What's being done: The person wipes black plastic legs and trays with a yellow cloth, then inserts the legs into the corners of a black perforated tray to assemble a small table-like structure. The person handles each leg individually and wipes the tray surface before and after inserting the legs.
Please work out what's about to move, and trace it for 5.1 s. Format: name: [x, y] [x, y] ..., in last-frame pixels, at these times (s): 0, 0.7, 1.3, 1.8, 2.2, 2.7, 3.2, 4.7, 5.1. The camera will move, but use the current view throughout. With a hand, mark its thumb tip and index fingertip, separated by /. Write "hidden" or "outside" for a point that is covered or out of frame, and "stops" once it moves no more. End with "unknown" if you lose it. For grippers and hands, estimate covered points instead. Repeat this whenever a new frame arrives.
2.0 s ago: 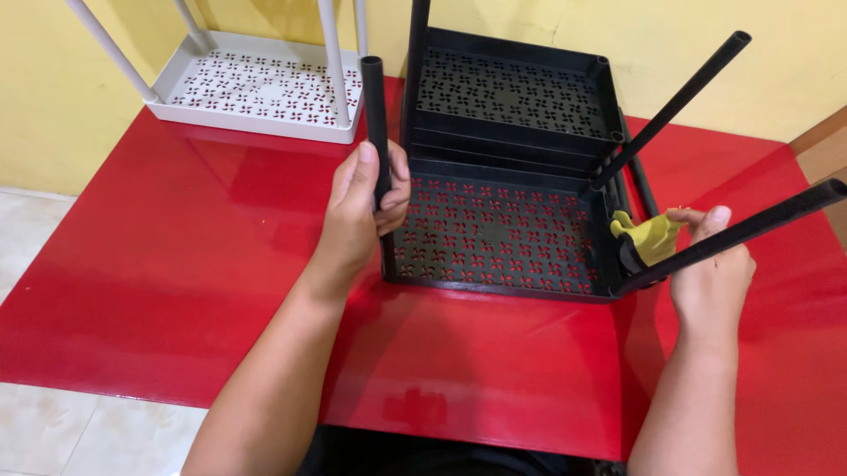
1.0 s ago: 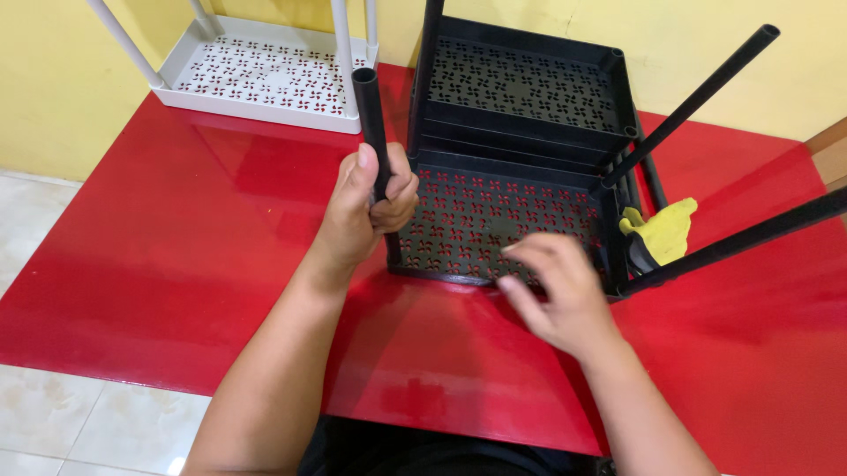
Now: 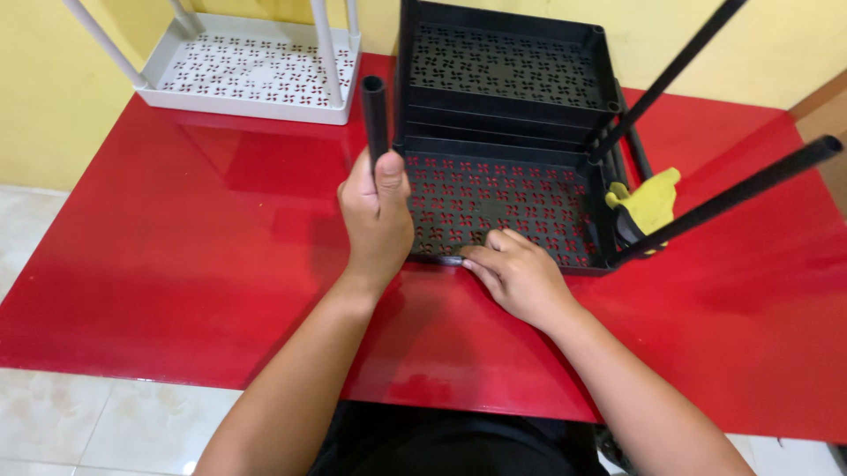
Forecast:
left hand: [389, 158]/[397, 185] [351, 66]/[390, 144] [394, 110]/[414, 141] [381, 115]/[405, 142] [393, 138]/[404, 167] [380, 148]/[395, 169] [368, 51]/[405, 137] outside outside/[421, 1]
right hand: [468, 268]/[463, 255] [472, 266]/[465, 254] [474, 267]/[471, 256] [627, 230]/[629, 220] [759, 181]/[811, 146] [739, 194]/[817, 144] outside/[772, 158] outside/[732, 38] outside/[720, 47]

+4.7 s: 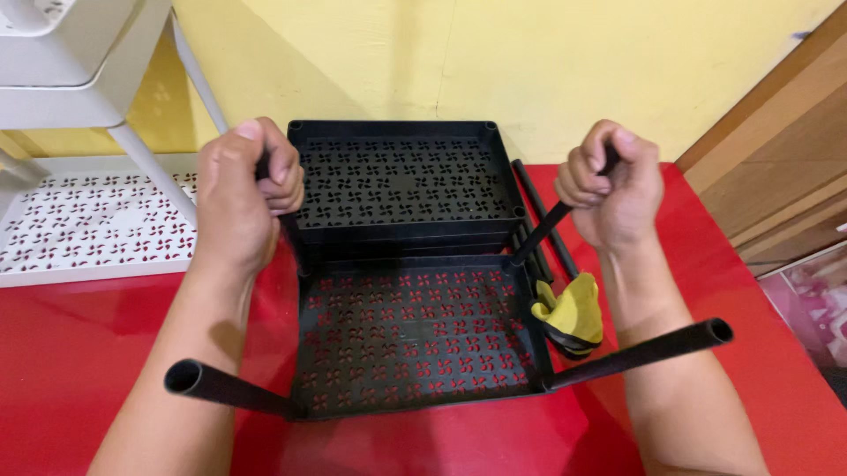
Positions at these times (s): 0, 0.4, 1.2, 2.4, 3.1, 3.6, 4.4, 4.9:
left hand: [250, 121]/[273, 174] [249, 125]/[273, 181] [241, 104]/[276, 157] [200, 308]/[219, 376] [199, 314]/[229, 372] [356, 352]/[344, 276] [268, 231]/[269, 204] [244, 246]/[240, 217]
right hand: [626, 126]/[602, 166] [619, 128]/[593, 176] [628, 122]/[591, 172] [705, 304]/[670, 342] [720, 310]/[660, 335] [580, 311]/[555, 269] [538, 215]/[519, 195] [575, 209]/[564, 200]

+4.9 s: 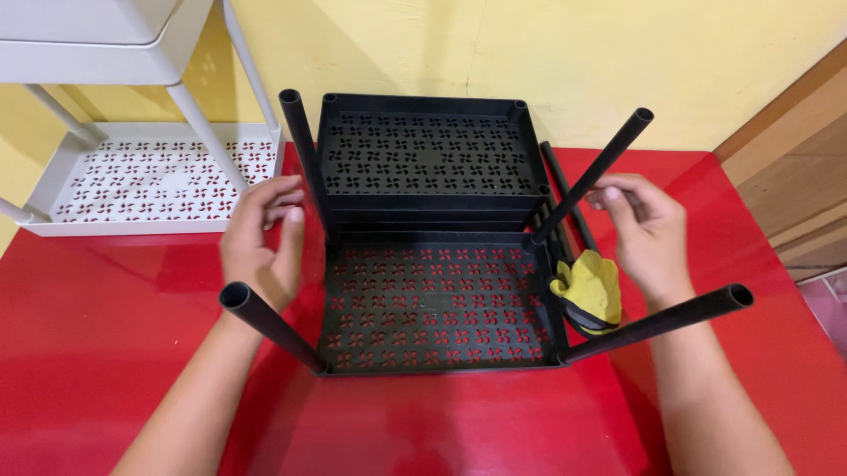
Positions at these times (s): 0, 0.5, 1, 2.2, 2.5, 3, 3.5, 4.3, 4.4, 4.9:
yellow and black cloth: [588, 292] [588, 292] [588, 292] [588, 292] [596, 297] [784, 308] [778, 432] [515, 228] [495, 206] [498, 175]
black perforated tray: [429, 155] [429, 155] [437, 159] [534, 146] [504, 195] [453, 204] [450, 237] [444, 253] stops
left hand: [291, 208]/[289, 180] [376, 372]/[381, 362] [457, 213]/[469, 183] [424, 148]/[444, 128] [379, 148]/[409, 131] [374, 150]/[372, 147] [398, 179]/[382, 182] [506, 213]/[495, 175] [490, 194]/[475, 158] [469, 179]/[486, 84]
right hand: [608, 189]/[598, 180] [728, 320]/[659, 269] [560, 347]/[582, 289] [617, 290]/[624, 256] [601, 305]/[599, 271] [801, 309]/[817, 284] [751, 401]/[841, 411] [527, 211]/[559, 156] [523, 190]/[552, 130] [494, 189]/[512, 102]

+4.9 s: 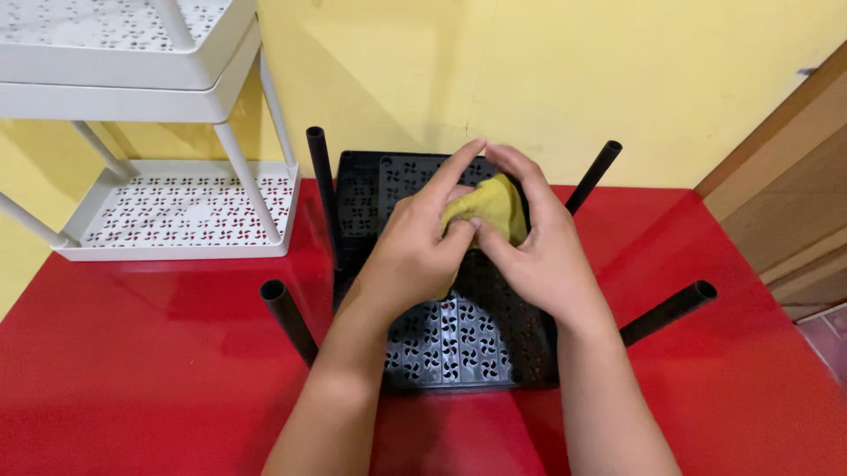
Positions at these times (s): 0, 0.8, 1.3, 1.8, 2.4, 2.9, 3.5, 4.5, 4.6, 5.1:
yellow and black cloth: [484, 212] [473, 228] [510, 220] [468, 220] [455, 228] [479, 195] [469, 183] [460, 210] [467, 202] [464, 199]
black perforated tray: [443, 271] [443, 271] [443, 271] [443, 271] [443, 271] [427, 275] stops
left hand: [464, 219]/[475, 144] [467, 211]/[449, 204] [472, 254]/[470, 204] [471, 317]/[477, 272] [405, 269]/[402, 252] [432, 287]/[421, 229] [431, 288]/[427, 235] stops
right hand: [486, 226]/[496, 157] [477, 234]/[493, 211] [514, 232]/[520, 182] [477, 235]/[474, 210] [466, 246]/[454, 219] [496, 216]/[485, 185] [486, 208]/[470, 177] [472, 216]/[457, 209] [478, 211]/[470, 200] [476, 209]/[464, 195]

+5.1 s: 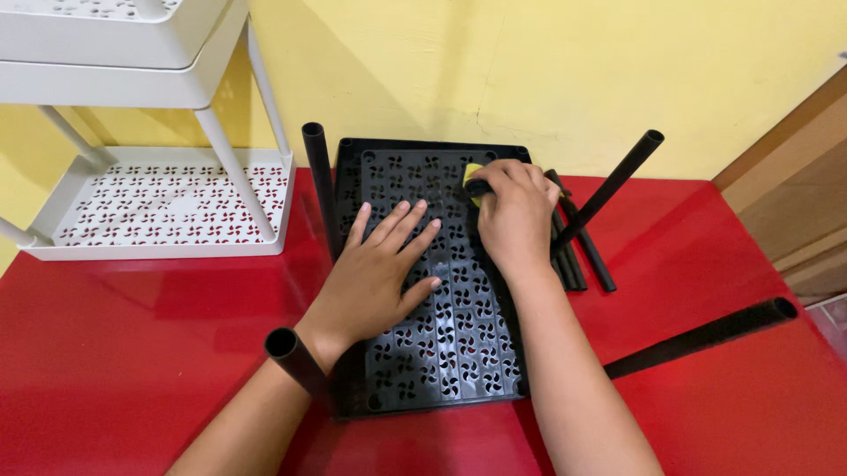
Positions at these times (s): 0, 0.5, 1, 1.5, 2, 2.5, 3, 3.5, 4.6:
yellow and black cloth: [478, 182] [464, 193] [461, 211] [472, 225] [465, 227] [465, 242] [462, 258] [480, 259] [478, 297]
right hand: [489, 194]/[476, 178] [483, 208]/[460, 194] [486, 229]/[460, 214] [495, 229]/[468, 220] [488, 229]/[462, 219] [490, 244]/[461, 225] [485, 261]/[458, 251] [504, 292]/[475, 257] [504, 316]/[476, 291]

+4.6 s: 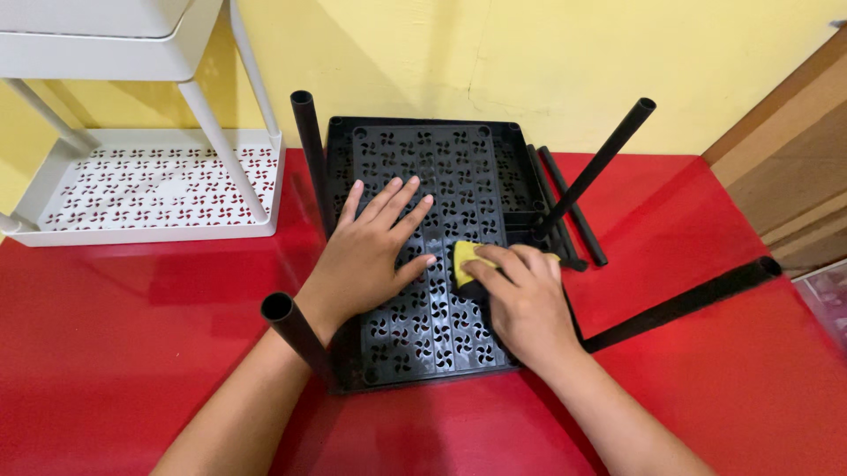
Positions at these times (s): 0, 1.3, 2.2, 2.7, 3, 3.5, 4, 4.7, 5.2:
yellow and black cloth: [472, 268] [469, 285] [473, 304] [487, 302] [486, 304] [472, 317] [482, 312] [504, 320] [501, 326]
right hand: [498, 287]/[471, 263] [486, 309]/[469, 288] [481, 323]/[479, 311] [493, 314]/[495, 303] [493, 324]/[492, 306] [484, 345]/[474, 318] [498, 342]/[491, 314] [511, 344]/[512, 312] [507, 351]/[517, 325]

